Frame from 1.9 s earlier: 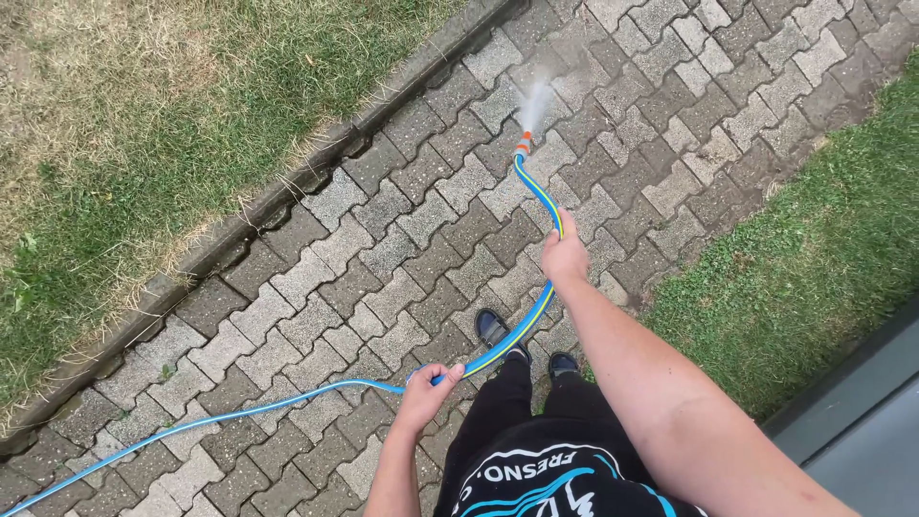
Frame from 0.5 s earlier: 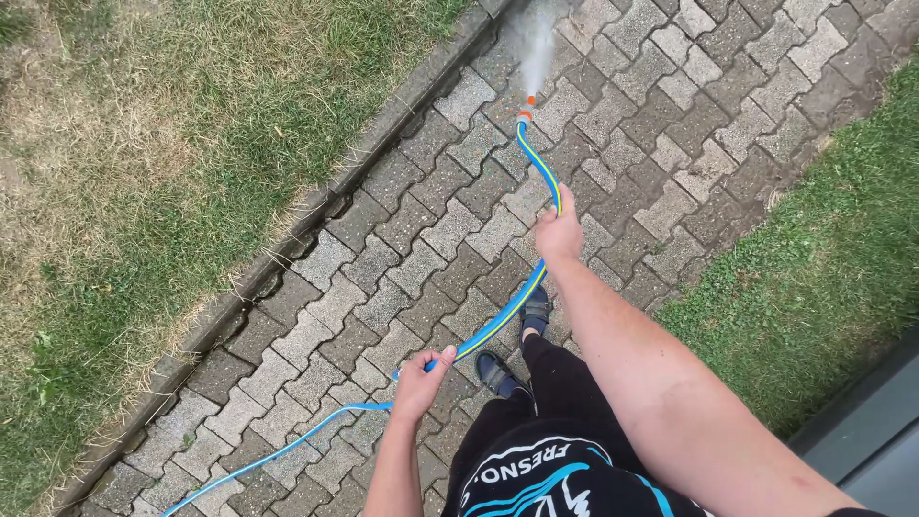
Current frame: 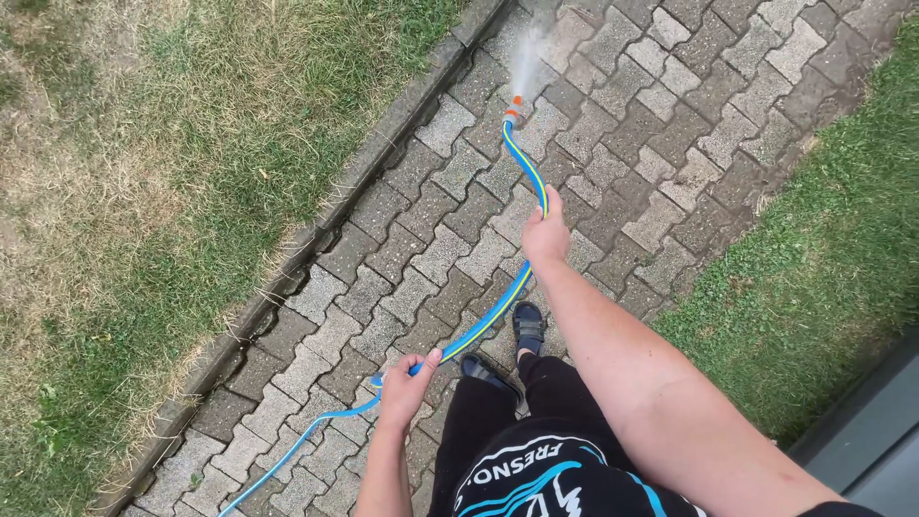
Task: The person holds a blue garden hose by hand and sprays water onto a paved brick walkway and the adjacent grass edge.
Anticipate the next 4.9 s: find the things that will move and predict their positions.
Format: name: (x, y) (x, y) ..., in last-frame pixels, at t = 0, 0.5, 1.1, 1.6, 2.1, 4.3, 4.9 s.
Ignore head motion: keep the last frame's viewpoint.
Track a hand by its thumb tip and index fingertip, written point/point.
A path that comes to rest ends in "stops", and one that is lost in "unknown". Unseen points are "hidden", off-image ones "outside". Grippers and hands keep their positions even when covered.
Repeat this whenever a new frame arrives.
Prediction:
blue garden hose with orange nozzle: (511, 294) (496, 243) (448, 239) (446, 189) (492, 247) (506, 368) (713, 324)
left hand: (439, 352)/(431, 375) (405, 288)/(397, 312) (350, 247)/(329, 266) (348, 105)/(329, 129) (438, 152)/(412, 148) (299, 160)/(300, 190) outside
right hand: (541, 211)/(549, 187) (539, 177)/(551, 159) (506, 193)/(523, 182) (519, 177)/(531, 179) (572, 275)/(561, 271) (621, 368)/(622, 357) (679, 348)/(678, 339)

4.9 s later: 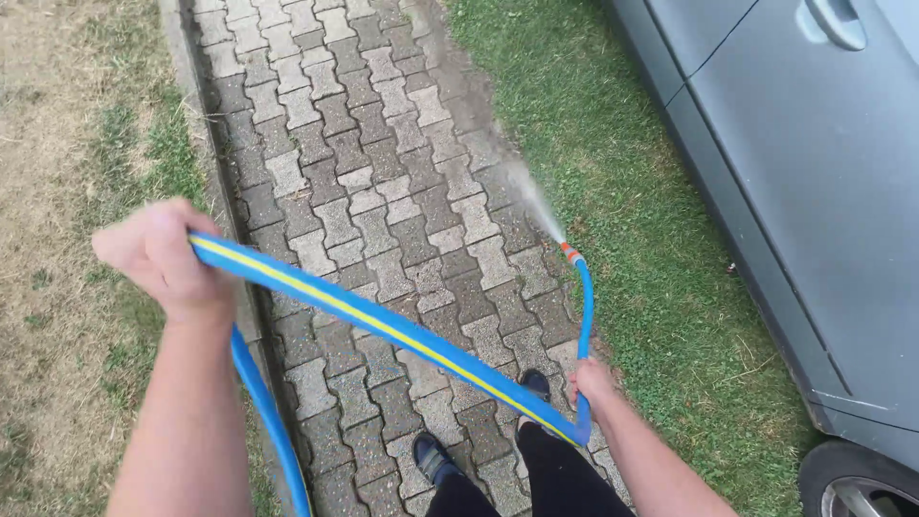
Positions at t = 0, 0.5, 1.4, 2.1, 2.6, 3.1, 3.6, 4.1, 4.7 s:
blue garden hose with orange nozzle: (531, 405) (584, 447) outside (564, 511) (562, 500) (542, 500) (511, 496) (522, 498) (510, 469)
left hand: (174, 217)/(221, 241) (342, 163)/(357, 215) outside outside outside outside outside outside outside
right hand: (581, 366)/(574, 361) (589, 346)/(577, 352) (522, 388)/(519, 406) (523, 371)/(521, 390) (525, 369)/(518, 365) (485, 396)/(480, 370) (463, 415)/(456, 390) (480, 419)/(458, 393) (480, 383)/(454, 357)

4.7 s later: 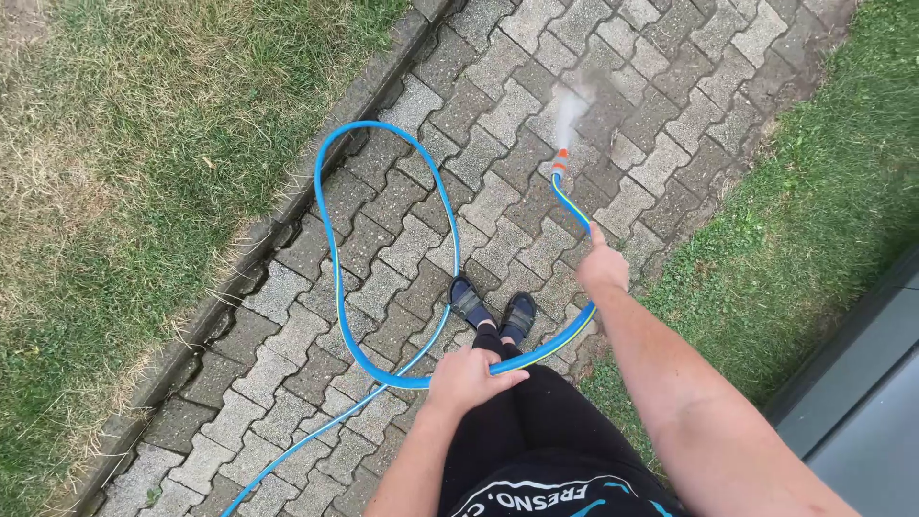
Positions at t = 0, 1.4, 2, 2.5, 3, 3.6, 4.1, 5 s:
blue garden hose with orange nozzle: (563, 337) (562, 306) (552, 294) (537, 268) (510, 229) (506, 192) (514, 140) (544, 133)
left hand: (525, 374)/(491, 385) (518, 329)/(477, 346) (504, 319)/(463, 342) (480, 303)/(450, 332) (462, 265)/(442, 300) (469, 230)/(454, 268) (486, 177)/(477, 217) (516, 164)/(504, 202)
right hand: (590, 265)/(595, 226) (604, 228)/(606, 191) (591, 208)/(591, 179) (572, 177)/(572, 161) (551, 144)/(555, 136) (537, 114)/(540, 109) (531, 58)/(532, 58) (565, 56)/(574, 53)

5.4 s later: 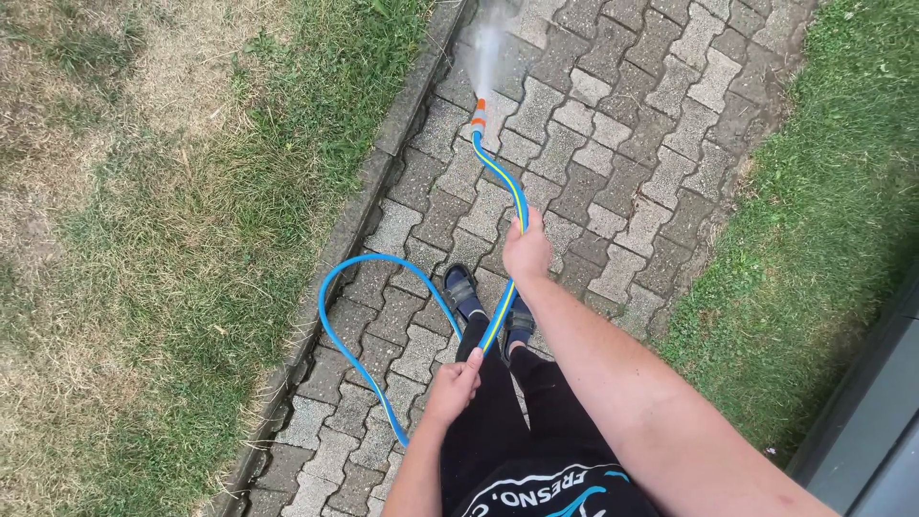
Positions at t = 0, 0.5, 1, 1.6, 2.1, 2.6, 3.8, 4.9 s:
blue garden hose with orange nozzle: (503, 307) (494, 280) (485, 265) (499, 273) (507, 275) (515, 292) (570, 403) (580, 450)
left hand: (480, 348)/(474, 389) (460, 319)/(446, 360) (448, 297)/(431, 335) (457, 296)/(433, 330) (464, 289)/(430, 312) (473, 298)/(438, 320) (544, 406)/(503, 405) (530, 417)/(503, 435)
right hand: (515, 220)/(523, 209) (520, 204)/(531, 197) (518, 187)/(531, 181) (543, 205)/(555, 200) (560, 217)/(573, 214) (571, 238)/(580, 236) (613, 350)/(614, 345) (648, 402)/(649, 394)

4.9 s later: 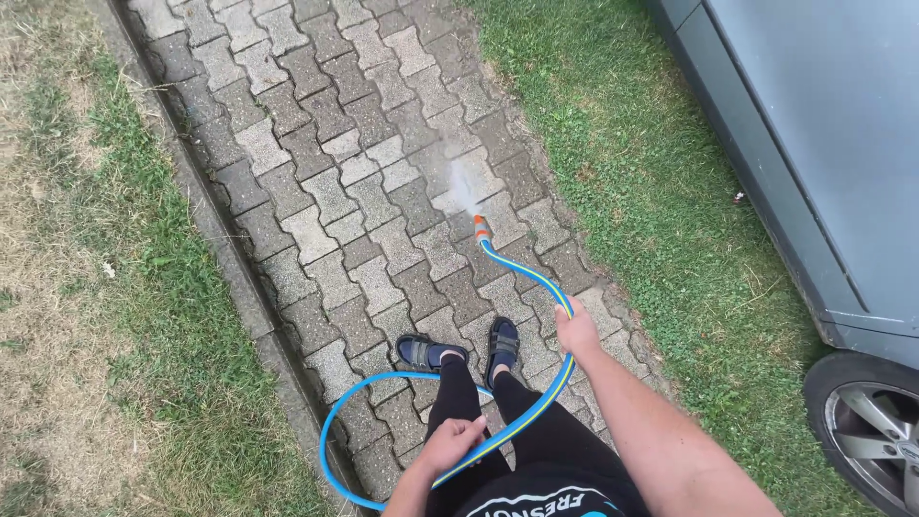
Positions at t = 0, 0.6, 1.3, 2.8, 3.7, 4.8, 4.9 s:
blue garden hose with orange nozzle: (549, 395) (559, 391) (566, 376) (554, 339) (602, 280) (714, 229) (715, 227)
left hand: (487, 418)/(482, 452) (483, 419)/(482, 445) (487, 407)/(486, 429) (405, 322)/(398, 352) (436, 232)/(439, 268) (550, 178)/(552, 214) (550, 180)/(553, 215)
right hand: (559, 307)/(561, 298) (574, 302)/(576, 294) (583, 284)/(581, 280) (618, 248)/(607, 249) (651, 200)/(638, 208) (715, 146)/(704, 154) (719, 142)/(709, 154)

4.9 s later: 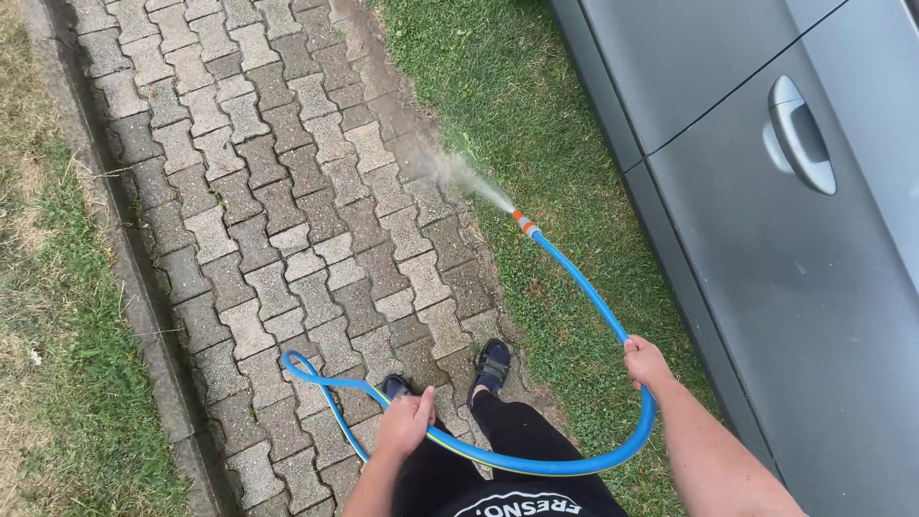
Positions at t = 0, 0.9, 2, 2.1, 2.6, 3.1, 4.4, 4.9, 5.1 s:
blue garden hose with orange nozzle: (597, 462) (596, 455) (555, 424) (549, 426) (510, 436) (496, 462) (471, 482) (464, 483) (455, 480)
left hand: (432, 390)/(431, 429) (429, 382)/(431, 423) (376, 401)/(390, 440) (371, 403)/(384, 443) (337, 428)/(355, 466) (312, 446)/(332, 486) (282, 465)/(303, 504) (273, 474)/(296, 512) (267, 479)/(290, 516)
right hand: (628, 341)/(620, 349) (619, 326)/(615, 323) (572, 276)/(571, 258) (568, 274)/(566, 254) (528, 276)/(529, 251) (512, 313)/(511, 291) (482, 337)/(481, 318) (469, 338)/(469, 318) (458, 329)/(457, 310)

